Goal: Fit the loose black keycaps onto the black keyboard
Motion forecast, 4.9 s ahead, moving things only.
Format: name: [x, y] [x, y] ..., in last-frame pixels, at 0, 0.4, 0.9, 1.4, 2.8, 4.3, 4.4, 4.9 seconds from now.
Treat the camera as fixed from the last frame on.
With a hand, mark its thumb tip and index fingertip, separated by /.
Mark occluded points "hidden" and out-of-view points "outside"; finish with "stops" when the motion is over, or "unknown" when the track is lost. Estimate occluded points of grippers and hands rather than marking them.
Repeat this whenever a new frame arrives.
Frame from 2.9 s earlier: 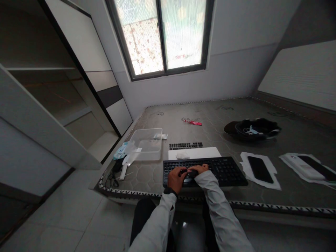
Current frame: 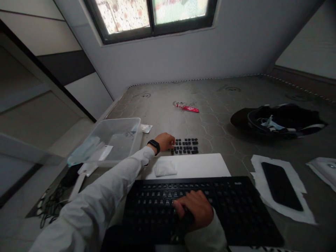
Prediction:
black keycap puller tool: [184, 220] [220, 220] [192, 221] [179, 214] [168, 202] [172, 199] [175, 199] [173, 202]
left hand: [172, 147]/[174, 145] [163, 182]/[164, 179] [163, 223]/[164, 209] [165, 228]/[164, 211] [164, 226]/[163, 212] [164, 224]/[163, 213] stops
right hand: [176, 200]/[178, 208] [202, 199]/[194, 205] [185, 203]/[186, 220] [174, 198]/[177, 215] [155, 192]/[163, 205] [160, 198]/[168, 202] [161, 198]/[170, 203] [160, 198]/[170, 205]

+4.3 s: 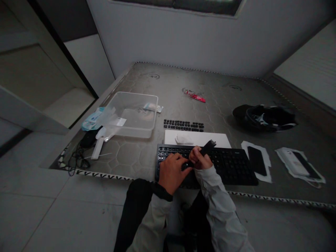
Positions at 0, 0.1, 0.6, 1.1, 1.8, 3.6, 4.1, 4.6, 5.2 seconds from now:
black keycap puller tool: [203, 151] [205, 151] [206, 151] [210, 150] [210, 151] hidden [204, 168] [207, 164] [214, 159]
right hand: [196, 149]/[196, 155] [196, 149]/[197, 155] [199, 147]/[201, 155] [202, 147]/[204, 154] [201, 147]/[202, 155] unknown

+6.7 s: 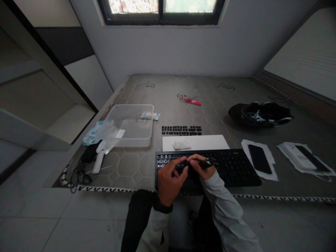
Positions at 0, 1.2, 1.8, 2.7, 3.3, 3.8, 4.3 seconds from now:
black keycap puller tool: [202, 164] [197, 168] [199, 168] [199, 167] [199, 167] [195, 167] [222, 169]
small black keycap: [183, 164] [180, 126] [179, 134] [179, 134] [179, 134] [185, 133] hidden
left hand: [185, 168]/[185, 159] [181, 128]/[183, 126] [178, 136]/[179, 135] [178, 136]/[180, 134] [179, 135]/[180, 132] [178, 129]/[178, 128] [184, 175]/[185, 166]
right hand: [190, 161]/[186, 162] [195, 157]/[192, 159] [196, 156]/[193, 159] [196, 156]/[193, 159] [196, 156]/[193, 159] [193, 157]/[190, 159] [214, 159]/[202, 161]

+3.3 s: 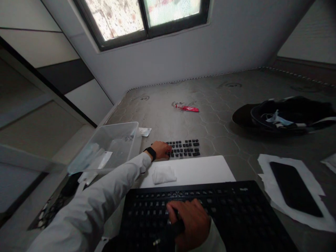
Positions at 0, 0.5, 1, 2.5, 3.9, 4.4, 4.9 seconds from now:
black keycap puller tool: [173, 230] [171, 224] [203, 251] [163, 209] [164, 215] [158, 209] [160, 204]
small black keycap: [169, 155] [166, 161] hidden hidden hidden hidden hidden
left hand: [168, 156]/[170, 153] [155, 156]/[157, 154] [152, 241]/[156, 222] [147, 241]/[154, 231] stops
right hand: [171, 206]/[169, 209] [169, 206]/[167, 206] [183, 234]/[174, 223] [145, 208]/[158, 210] [145, 216]/[160, 210] [140, 207]/[152, 212] [144, 204]/[151, 207]

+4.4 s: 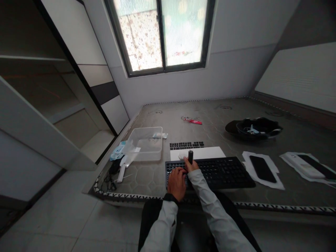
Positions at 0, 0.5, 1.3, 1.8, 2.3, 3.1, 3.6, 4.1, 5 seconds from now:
black keycap puller tool: [191, 159] [190, 159] [192, 169] [194, 168] [197, 167] [197, 166] [201, 167] [189, 171] [190, 173]
left hand: [184, 176]/[186, 173] [184, 176]/[186, 173] [184, 178]/[187, 173] [185, 177]/[188, 172] [187, 176]/[187, 174] [184, 173]/[187, 170] [186, 175]/[185, 172] [181, 174]/[181, 169] [182, 175]/[181, 167]
right hand: [183, 157]/[186, 163] [183, 158]/[184, 163] [185, 163]/[185, 172] unknown

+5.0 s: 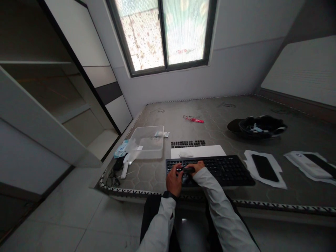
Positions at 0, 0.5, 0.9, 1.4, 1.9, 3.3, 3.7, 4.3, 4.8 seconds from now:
black keycap puller tool: [190, 170] [198, 169] [196, 172] [197, 170] [198, 170] [198, 171] [198, 171] [216, 161] [203, 159]
small black keycap: [179, 169] [180, 168] [174, 161] [180, 138] [182, 145] [183, 147] [183, 146] hidden hidden
left hand: [182, 172]/[181, 164] [183, 170]/[183, 165] [176, 161]/[175, 160] [180, 139]/[180, 138] [181, 147]/[182, 146] [182, 149]/[182, 147] [183, 141]/[183, 141] [182, 163]/[184, 162] [185, 174]/[185, 169]
right hand: [188, 171]/[186, 170] [193, 162]/[194, 165] [193, 164]/[196, 169] [194, 162]/[196, 169] [195, 161]/[198, 169] [195, 162]/[198, 169] [195, 162]/[197, 169] [207, 153]/[204, 160] [199, 155]/[198, 161]

